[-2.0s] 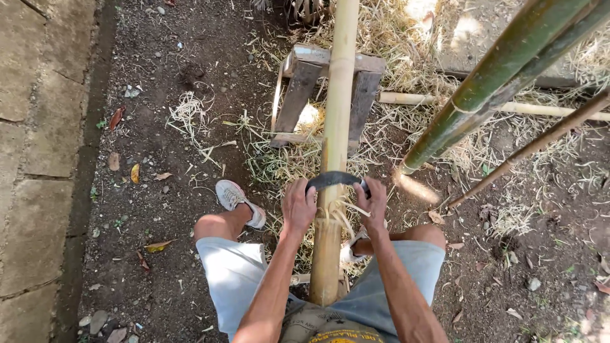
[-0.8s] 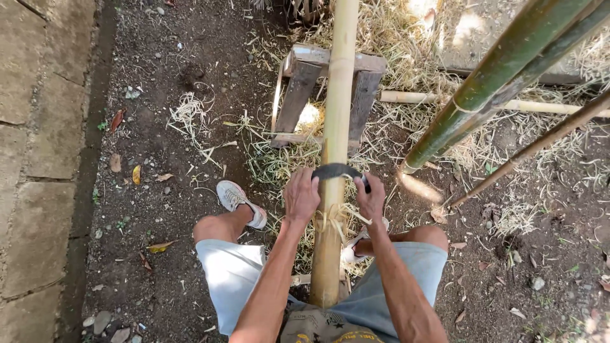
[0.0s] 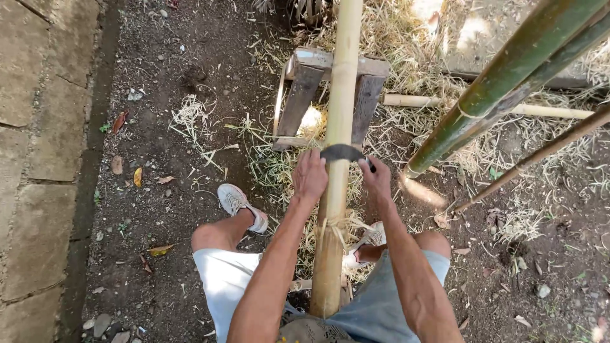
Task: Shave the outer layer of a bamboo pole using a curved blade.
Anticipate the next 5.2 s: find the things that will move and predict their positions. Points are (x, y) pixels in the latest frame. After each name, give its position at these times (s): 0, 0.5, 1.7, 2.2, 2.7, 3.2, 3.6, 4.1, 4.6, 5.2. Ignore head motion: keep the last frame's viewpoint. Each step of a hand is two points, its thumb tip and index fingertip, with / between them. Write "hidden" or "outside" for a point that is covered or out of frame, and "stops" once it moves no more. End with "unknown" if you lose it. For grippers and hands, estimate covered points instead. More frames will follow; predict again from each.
curved dark blade: (342, 152) (341, 183) (343, 179) (337, 221) (331, 151) (331, 157) (328, 189) (332, 220) (340, 228) (336, 151)
pale shaved bamboo pole: (339, 138) (339, 138) (339, 138) (339, 138) (339, 138) (339, 138) (339, 138) (339, 138) (336, 150) (336, 161)
left hand: (323, 160)/(320, 157) (320, 191)/(317, 190) (325, 186)/(322, 184) (315, 233)/(311, 229) (313, 161)/(311, 155) (313, 165)/(308, 157) (310, 193)/(303, 184) (317, 206)/(310, 199) (346, 198)/(321, 178) (317, 160)/(311, 158)
right hand: (362, 161)/(364, 170) (359, 192)/(363, 188) (358, 188)/(360, 184) (361, 232)/(362, 222) (357, 157)/(367, 153) (354, 168)/(364, 167) (352, 204)/(361, 198) (353, 233)/(360, 221) (357, 235)/(361, 224) (359, 160)/(363, 157)

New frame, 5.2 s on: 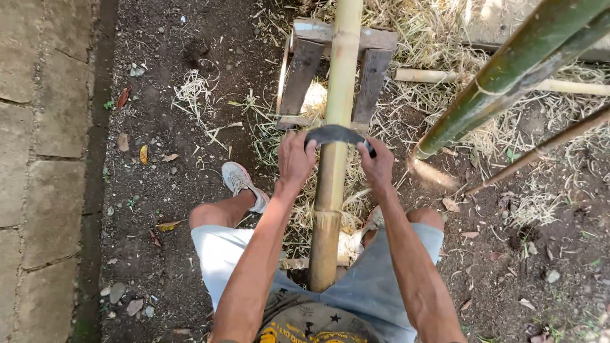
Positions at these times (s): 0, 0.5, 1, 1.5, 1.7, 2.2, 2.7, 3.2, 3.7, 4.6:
curved dark blade: (335, 133) (332, 188) (332, 192) (338, 106) (335, 118) (329, 204) (335, 138) (331, 122) (327, 194) (328, 193)
left hand: (314, 143)/(309, 140) (308, 200)/(302, 194) (306, 209)/(300, 196) (312, 117)/(308, 110) (310, 128)/(305, 117) (302, 211)/(299, 203) (307, 150)/(309, 150) (307, 133)/(304, 123) (302, 207)/(298, 198) (301, 206)/(298, 195)
right hand: (360, 143)/(364, 139) (355, 197)/(361, 190) (356, 199)/(361, 192) (364, 117)/(373, 114) (363, 129)/(368, 130) (354, 214)/(361, 206) (360, 146)/(367, 144) (360, 130)/(365, 125) (352, 207)/(357, 196) (355, 202)/(358, 189)

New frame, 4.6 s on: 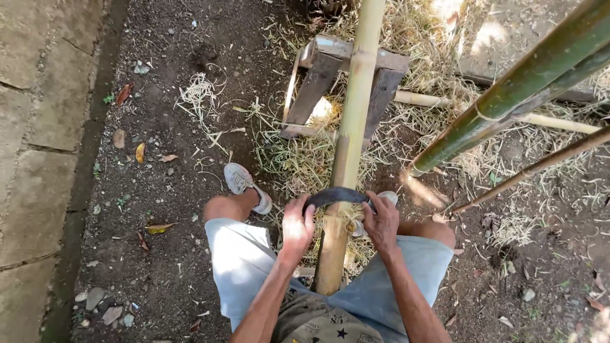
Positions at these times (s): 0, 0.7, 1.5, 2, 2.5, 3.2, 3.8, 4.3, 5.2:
curved dark blade: (338, 195) (349, 118) (343, 147) (345, 133) (337, 194) (346, 143) (341, 147) (334, 206) (350, 123)
left hand: (311, 206)/(308, 196) (323, 127)/(320, 117) (318, 158)/(317, 155) (320, 139)/(315, 131) (310, 200)/(305, 192) (322, 153)/(320, 149) (318, 157)/(314, 150) (310, 213)/(303, 204) (324, 133)/(321, 124)
right hand: (364, 205)/(368, 193) (375, 131)/(378, 126) (371, 156)/(375, 152) (371, 144)/(376, 140) (365, 207)/(370, 199) (376, 151)/(380, 152) (371, 157)/(376, 157) (363, 221)/(370, 210) (378, 136)/(381, 133)

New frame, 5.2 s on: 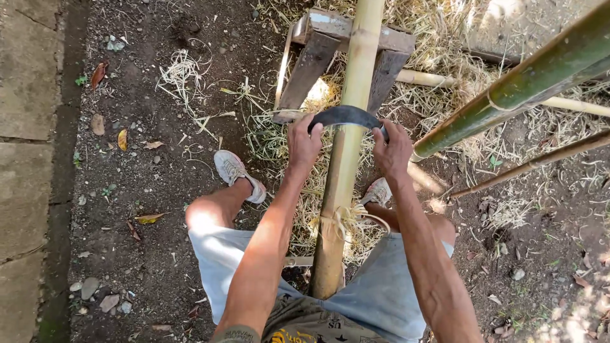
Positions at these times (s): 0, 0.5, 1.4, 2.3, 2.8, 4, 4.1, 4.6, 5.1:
curved dark blade: (346, 115) (344, 150) (334, 186) (348, 105) (340, 139) (354, 126) (355, 114) (353, 142) (340, 205)
left hand: (318, 126)/(314, 116) (315, 163)/(314, 159) (311, 191)/(305, 182) (320, 117)/(322, 106) (316, 148)/(313, 137) (332, 129)/(333, 123) (333, 121)/(336, 122) (331, 143)/(330, 135) (320, 208)/(316, 200)
right hand: (377, 130)/(380, 126) (375, 161)/(380, 160) (367, 205)/(371, 194) (381, 118)/(388, 119) (372, 154)/(377, 151) (373, 135)/(382, 126) (373, 123)/(381, 117) (371, 151)/(380, 144) (358, 216)/(368, 204)

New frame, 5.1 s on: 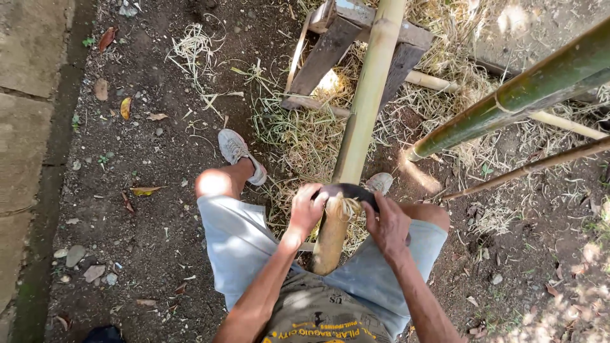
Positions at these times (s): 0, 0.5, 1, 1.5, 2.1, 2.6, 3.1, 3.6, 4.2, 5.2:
curved dark blade: (347, 191) (356, 152) (367, 90) (345, 171) (351, 146) (359, 98) (338, 174) (340, 179) (360, 98) (357, 133)
left hand: (326, 192)/(323, 185) (334, 157)/(331, 149) (348, 95)/(347, 86) (325, 175)/(325, 166) (331, 151)/(331, 145) (342, 106)/(345, 100) (322, 181)/(325, 176) (318, 186)/(317, 178) (342, 108)/(340, 98) (335, 140)/(337, 136)
right hand: (365, 202)/(376, 191) (373, 163)/(381, 153) (384, 98)/(391, 85) (364, 184)/(370, 169) (373, 154)/(375, 142) (376, 104)/(382, 90) (357, 186)/(361, 172) (359, 190)/(362, 173) (376, 102)/(383, 96) (377, 136)/(378, 133)

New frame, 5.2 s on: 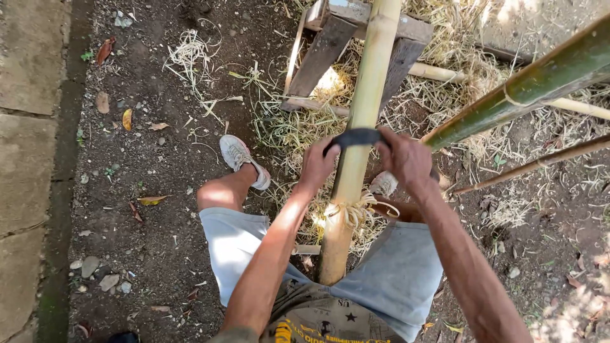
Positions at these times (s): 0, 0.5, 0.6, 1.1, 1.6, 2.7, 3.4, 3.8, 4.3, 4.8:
curved dark blade: (358, 137) (360, 146) (356, 168) (361, 185) (380, 120) (388, 117) (365, 158) (372, 96) (359, 137) (344, 202)
pale shaved bamboo pole: (356, 151) (356, 151) (356, 151) (356, 151) (369, 140) (358, 140) stops
left hand: (335, 146)/(338, 140) (336, 153)/(336, 146) (333, 173)/(333, 168) (330, 203)/(326, 187) (361, 243)/(356, 222) (368, 116)/(364, 95) (338, 158)/(336, 153) (343, 104)/(340, 100) (332, 142)/(329, 136) (318, 208)/(315, 204)
right hand: (379, 140)/(381, 136) (381, 153)/(385, 144) (379, 177)/(379, 166) (376, 199)/(378, 183) (394, 145)/(390, 147) (394, 130)/(397, 118) (393, 174)/(398, 162) (399, 109)/(400, 112) (389, 149)/(394, 148) (370, 218)/(376, 211)

